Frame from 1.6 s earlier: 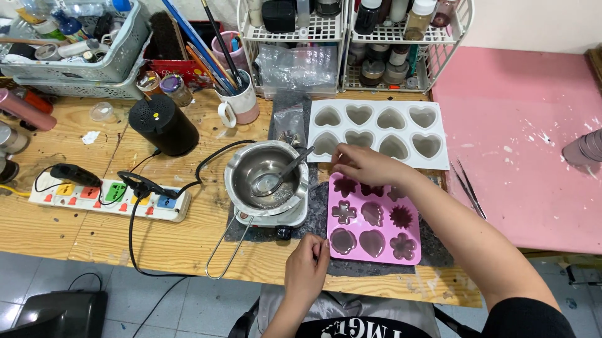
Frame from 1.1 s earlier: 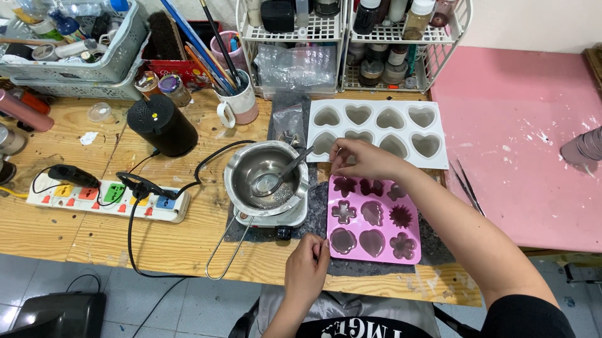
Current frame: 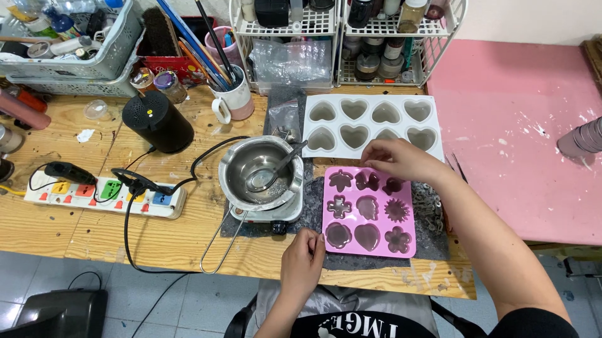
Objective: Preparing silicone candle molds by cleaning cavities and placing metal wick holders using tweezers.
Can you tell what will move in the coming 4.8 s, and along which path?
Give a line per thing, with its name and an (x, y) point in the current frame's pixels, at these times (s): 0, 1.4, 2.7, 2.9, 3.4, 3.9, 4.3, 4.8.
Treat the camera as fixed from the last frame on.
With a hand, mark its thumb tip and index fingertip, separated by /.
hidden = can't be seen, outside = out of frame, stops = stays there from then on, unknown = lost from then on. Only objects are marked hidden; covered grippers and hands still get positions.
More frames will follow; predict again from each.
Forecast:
left hand: (323, 238)/(314, 244) (323, 238)/(314, 245) (324, 244)/(318, 252) (372, 260)/(361, 261) (412, 243)/(412, 223) (397, 209)/(400, 199) (399, 207)/(399, 195) (398, 207)/(399, 191)
right hand: (368, 164)/(364, 161) (426, 238)/(426, 249) (429, 244)/(431, 241) (398, 272)/(397, 251) (414, 238)/(418, 228) (408, 208)/(416, 199) (406, 210)/(414, 199) (409, 206)/(418, 196)

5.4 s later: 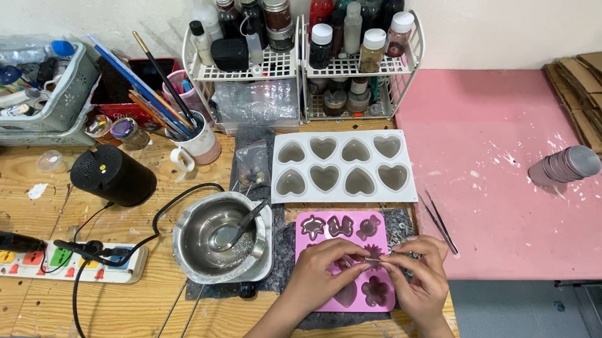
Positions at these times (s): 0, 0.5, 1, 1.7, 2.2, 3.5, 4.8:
small metal wick holder with short wick: (373, 260) (376, 251) hidden hidden (327, 213) (362, 229) (365, 229)
left hand: (366, 270)/(366, 253) (372, 257)/(368, 242) (345, 227)/(336, 219) (332, 222)/(326, 215) (331, 220)/(324, 211) (358, 235)/(355, 224) (360, 239)/(358, 224)
right hand: (380, 264)/(386, 256) (385, 255)/(391, 248) (302, 143)/(297, 131) (286, 132)/(290, 130) (288, 133)/(289, 132) (379, 233)/(374, 221) (377, 232)/(375, 224)

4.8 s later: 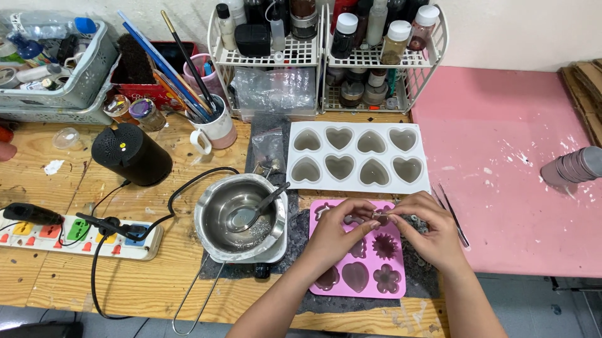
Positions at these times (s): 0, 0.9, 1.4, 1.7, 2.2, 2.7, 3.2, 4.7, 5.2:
small metal wick holder with short wick: (380, 216) (379, 216) (420, 157) (396, 135) hidden hidden hidden hidden hidden
left hand: (375, 226)/(374, 211) (373, 225)/(370, 210) (360, 219)/(354, 197) (360, 219)/(351, 194) (363, 220)/(348, 193) stops
right hand: (392, 219)/(391, 211) (394, 220)/(392, 208) (438, 159)/(439, 152) (403, 135)/(409, 131) (374, 138)/(373, 135) (371, 140)/(372, 136) stops

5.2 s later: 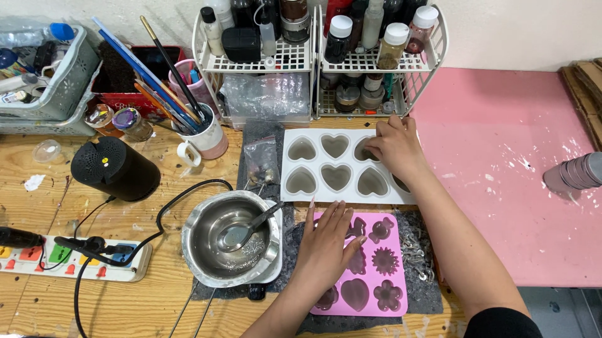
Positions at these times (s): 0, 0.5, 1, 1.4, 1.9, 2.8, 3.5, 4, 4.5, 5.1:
left hand: (364, 239)/(347, 209) (364, 238)/(347, 209) (363, 238)/(348, 209) (356, 231)/(356, 214) (376, 278)/(374, 267) (406, 332)/(402, 323) (412, 237)/(409, 237) (406, 232)/(406, 235) (415, 269)/(414, 268) (412, 283)/(409, 274)
right hand: (367, 150)/(370, 147) (368, 150)/(369, 147) (378, 148)/(380, 142) (426, 148)/(432, 136) (441, 279)/(443, 268) (420, 245)/(424, 241) (419, 249)/(427, 242) (435, 264)/(441, 256) (424, 287)/(431, 278) (432, 295)/(434, 288)

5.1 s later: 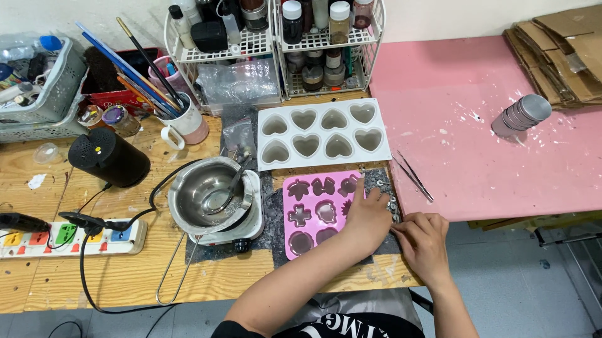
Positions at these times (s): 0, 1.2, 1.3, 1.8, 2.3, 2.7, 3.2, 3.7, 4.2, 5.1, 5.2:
small metal wick holder with short wick: hidden (382, 225) (379, 218) (356, 195) (351, 195) (352, 193) (374, 117) (361, 107) stops
left hand: (378, 226)/(376, 221) (376, 236)/(381, 223) (373, 229)/(380, 215) (347, 203)/(354, 190) (344, 199)/(346, 186) (345, 199)/(345, 185) (329, 187)/(316, 163) (324, 184)/(309, 162) stops
right hand: (395, 232)/(396, 225) (388, 231)/(387, 226) (384, 225)/(383, 219) (361, 203)/(361, 194) (360, 201)/(361, 191) (360, 199)/(361, 188) (384, 117)/(386, 113) (366, 109)/(366, 104) stops

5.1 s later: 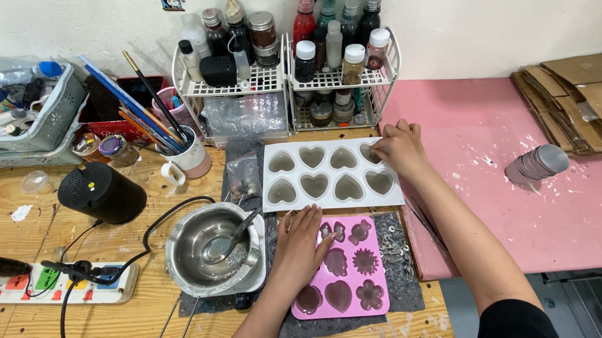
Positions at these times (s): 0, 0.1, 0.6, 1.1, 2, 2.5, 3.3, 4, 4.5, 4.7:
right hand: (375, 154)/(374, 150) (374, 154)/(375, 149) (381, 153)/(383, 149) (386, 145)/(391, 142) (375, 154)/(378, 151) (374, 154)/(377, 151) (377, 155)/(378, 151) (377, 155)/(377, 152) (388, 150)/(391, 145) (387, 146)/(390, 143)

